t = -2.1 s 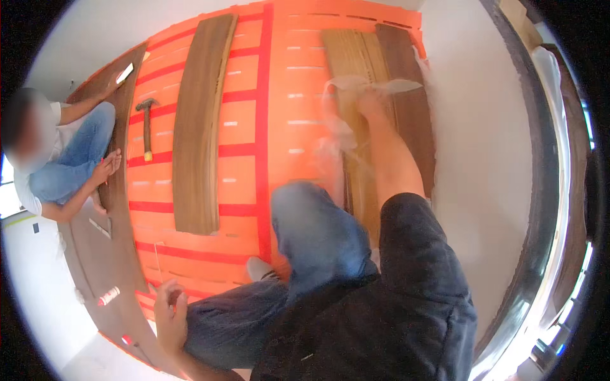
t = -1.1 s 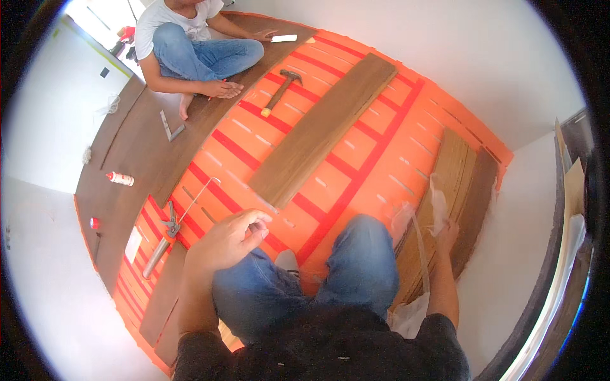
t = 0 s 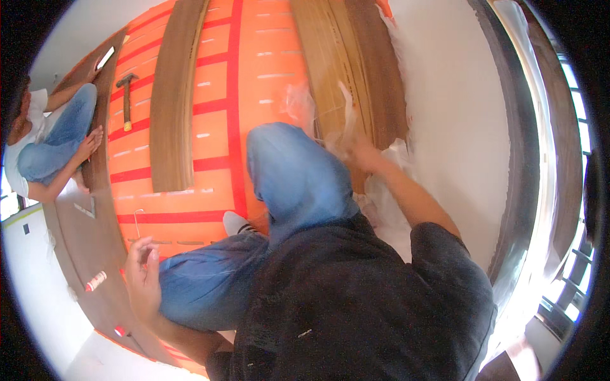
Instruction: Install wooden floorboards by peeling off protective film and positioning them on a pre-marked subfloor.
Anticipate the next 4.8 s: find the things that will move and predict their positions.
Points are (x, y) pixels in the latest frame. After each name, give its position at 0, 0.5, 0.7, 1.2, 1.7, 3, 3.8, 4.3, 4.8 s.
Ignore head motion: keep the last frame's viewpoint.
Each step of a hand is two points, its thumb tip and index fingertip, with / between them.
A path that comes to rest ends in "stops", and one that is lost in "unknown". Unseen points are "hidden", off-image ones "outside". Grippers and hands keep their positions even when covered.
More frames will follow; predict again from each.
crumpled plastic film: (345, 133) (389, 96) (406, 82) (372, 197) (368, 64) (184, 128) (139, 133) (137, 122) (137, 159)
left hand: (153, 251)/(151, 240) (153, 250)/(152, 240) (149, 252)/(148, 241) (148, 250)/(147, 241) (158, 246)/(144, 224) (162, 176)/(143, 155) (68, 186)/(105, 132) (106, 149)/(110, 135) (79, 186)/(72, 147)
right hand: (346, 151)/(345, 141) (402, 95)/(409, 87) (399, 115)/(404, 102) (381, 206)/(383, 195) (368, 46)/(351, 57) (151, 132)/(134, 138) (120, 212)/(95, 205) (124, 228)/(99, 171) (118, 238)/(96, 187)

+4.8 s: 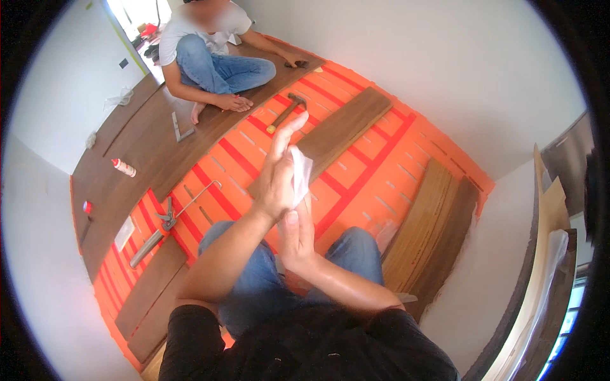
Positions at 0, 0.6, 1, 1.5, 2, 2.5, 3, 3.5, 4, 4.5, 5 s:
crumpled plastic film: (299, 175) (311, 174) (587, 216) (547, 276) stops
wooden floorboard with dark face and tan back: (446, 243) (446, 243) (446, 243) (446, 243) (446, 243) (446, 243) (445, 245) (440, 250) (404, 170) (283, 231) (287, 224)
left hand: (290, 153)/(303, 128) (320, 184)/(327, 159) (288, 173)/(298, 151) (305, 208)/(310, 196) (296, 216)/(303, 200) (276, 231)/(286, 210) (278, 222)/(286, 200) (278, 206)/(279, 187) (193, 189)/(199, 170) (143, 242)/(167, 225) (207, 267)/(212, 259)
right hand: (288, 210)/(299, 170) (318, 177)/(340, 157) (574, 222)/(582, 205) (283, 158)/(293, 137) (324, 122)/(328, 111) (421, 269)/(431, 271) (427, 265)/(447, 269) (446, 259)/(459, 259) (436, 256)/(442, 248) (379, 239)/(375, 231) (355, 207)/(349, 201)

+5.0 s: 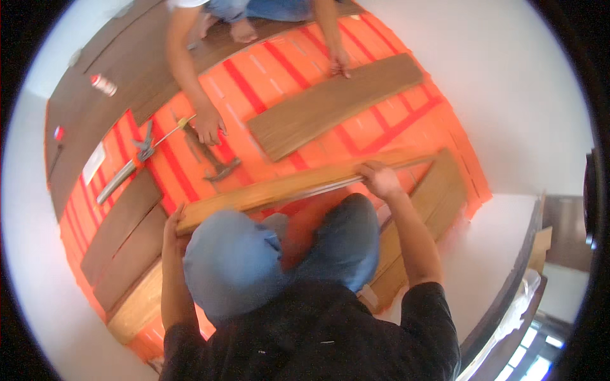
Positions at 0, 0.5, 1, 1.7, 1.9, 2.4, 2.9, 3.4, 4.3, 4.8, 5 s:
wooden floorboard with dark face and tan back: (295, 188) (316, 180) (330, 180) (313, 174) (309, 174) (315, 179) (315, 183) (342, 173) (353, 175) (349, 182) (348, 182)
left hand: (183, 216)/(188, 205) (203, 222)/(205, 212) (200, 220)/(203, 214) (199, 207)/(200, 204) (198, 200)/(199, 198) (209, 205)/(207, 207) (207, 216)/(200, 217) (315, 178)/(319, 171) (325, 190)/(335, 177) (321, 193)/(331, 182) (322, 193)/(331, 182)
right hand: (365, 178)/(361, 170) (347, 183)/(342, 163) (366, 182)/(370, 173) (375, 223)/(381, 214) (378, 224)/(384, 215) (386, 248)/(396, 242) (394, 221)/(402, 218) (396, 203)/(401, 195) (404, 155)/(405, 155) (405, 157)/(406, 159) (406, 156)/(406, 159)

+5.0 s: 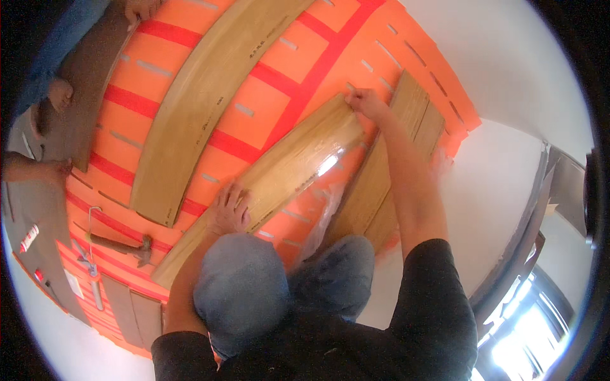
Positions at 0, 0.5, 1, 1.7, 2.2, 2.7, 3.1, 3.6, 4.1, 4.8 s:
left hand: (245, 210)/(248, 194) (245, 210)/(249, 194) (243, 209)/(248, 194) (282, 126)/(274, 119) (278, 135)/(273, 126) (271, 142)/(266, 133) stops
right hand: (345, 100)/(347, 103) (348, 99)/(353, 102) (345, 98)/(347, 96) (338, 92)/(343, 93) (338, 101)/(340, 101) (356, 111)/(356, 108) (344, 114)/(345, 113) stops

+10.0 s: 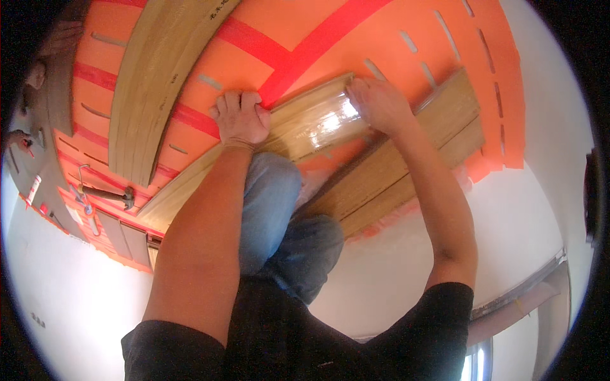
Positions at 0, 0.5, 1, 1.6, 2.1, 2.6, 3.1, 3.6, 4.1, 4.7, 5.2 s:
clear protective film sheet: (330, 110) (332, 111) (327, 109) (327, 107) (327, 107) (340, 113) (330, 112) (327, 113) (334, 113) (318, 116) (319, 116)
left hand: (258, 108)/(255, 99) (258, 110)/(255, 100) (257, 115)/(254, 105) (256, 119)/(255, 110) (258, 111)/(254, 103) (260, 104)/(256, 97) (262, 98)/(257, 90) (265, 99)/(260, 93) stops
right hand: (351, 91)/(359, 92) (352, 96)/(360, 97) (348, 92)/(354, 93) (347, 102)/(352, 99) (349, 100)/(347, 94) (361, 90)/(374, 79) (348, 99)/(361, 96) (361, 110)/(359, 105) (370, 80)/(378, 78) (340, 74)/(349, 80) (337, 93)/(347, 104)

